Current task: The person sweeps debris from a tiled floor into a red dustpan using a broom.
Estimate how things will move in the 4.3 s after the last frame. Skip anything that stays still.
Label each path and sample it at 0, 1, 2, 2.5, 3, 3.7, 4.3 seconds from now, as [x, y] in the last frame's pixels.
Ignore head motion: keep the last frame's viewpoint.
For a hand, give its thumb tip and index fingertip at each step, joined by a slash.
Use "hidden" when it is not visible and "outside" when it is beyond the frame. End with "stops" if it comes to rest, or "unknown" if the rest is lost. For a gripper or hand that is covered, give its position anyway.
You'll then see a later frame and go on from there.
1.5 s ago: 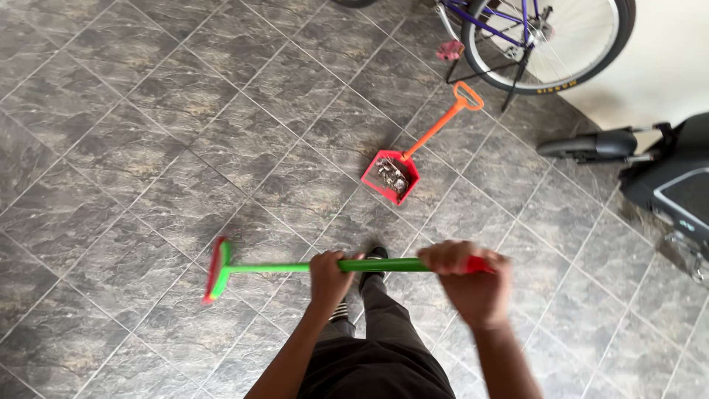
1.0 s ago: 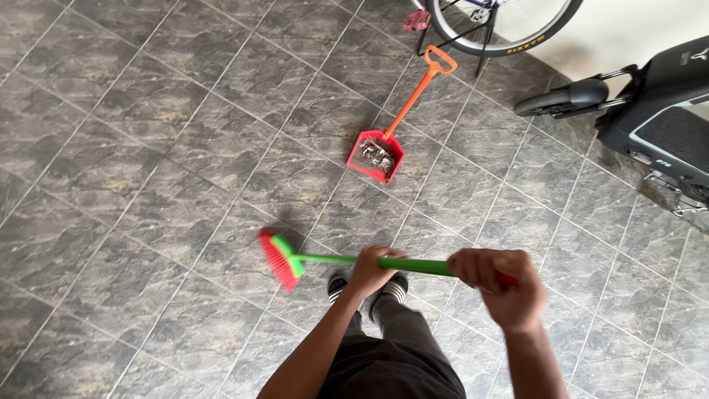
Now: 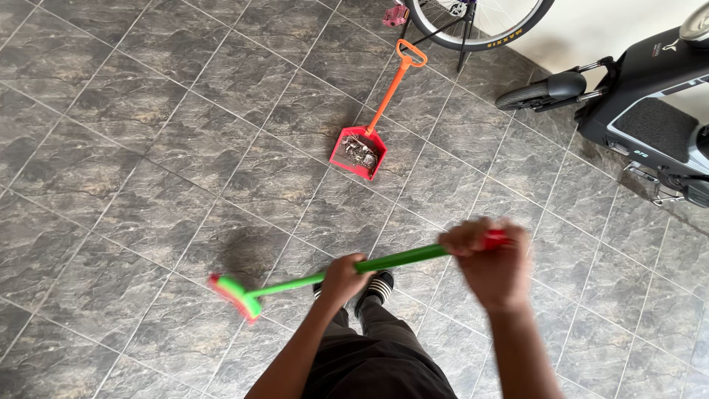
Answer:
green broom with red bristles: [318, 278] [377, 223] [273, 324] [351, 247] [317, 293] [233, 382] [292, 274]
left hand: [373, 269]/[369, 276] [416, 235]/[418, 234] [317, 297]/[319, 290] [395, 242]/[397, 244] [384, 284]/[383, 281] [277, 337]/[277, 325] [323, 240]/[323, 235]
right hand: [505, 222]/[483, 251] [475, 352]/[477, 359] [369, 254]/[379, 282] [449, 315]/[462, 339] [576, 351]/[556, 360] [288, 303]/[303, 326] [308, 383]/[326, 380]

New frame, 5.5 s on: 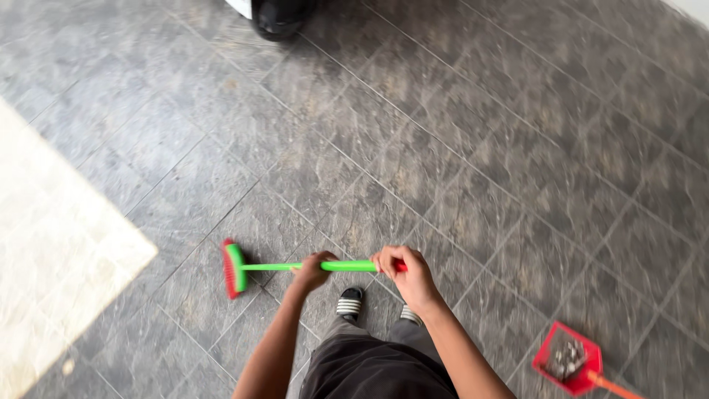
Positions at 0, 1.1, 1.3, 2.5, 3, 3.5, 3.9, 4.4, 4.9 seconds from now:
green broom with red bristles: [297, 266] [302, 259] [251, 293] [265, 270] [175, 378] [221, 370] [295, 359] outside [194, 394]
left hand: [335, 265]/[339, 261] [365, 240]/[361, 238] [308, 268]/[307, 263] [340, 255]/[338, 257] [255, 339]/[259, 334] [300, 337]/[299, 339] [375, 360]/[377, 361] [358, 397]/[352, 389] [264, 362]/[260, 362]
right hand: [396, 246]/[399, 273] [458, 213]/[433, 229] [349, 213]/[346, 237] [349, 301]/[369, 311] [263, 285]/[265, 316] [289, 340]/[302, 376] outside outside [288, 372]/outside

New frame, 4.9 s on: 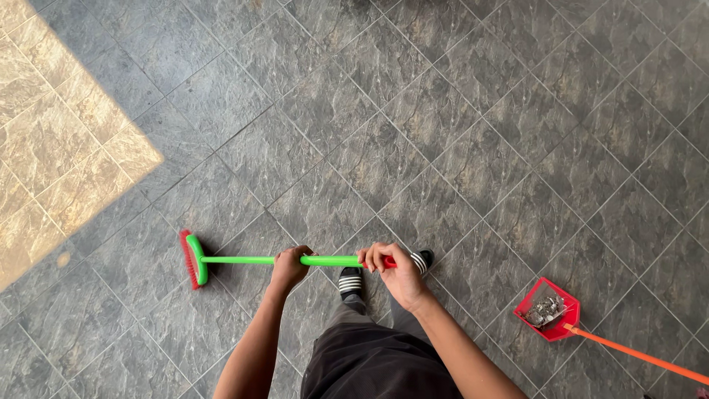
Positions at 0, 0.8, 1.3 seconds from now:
green broom with red bristles: [271, 260] [462, 231] [547, 230]
left hand: [317, 255]/[311, 255] [487, 262]/[484, 259] [544, 277]/[533, 275]
right hand: [383, 245]/[387, 269] [569, 342]/[584, 369] outside

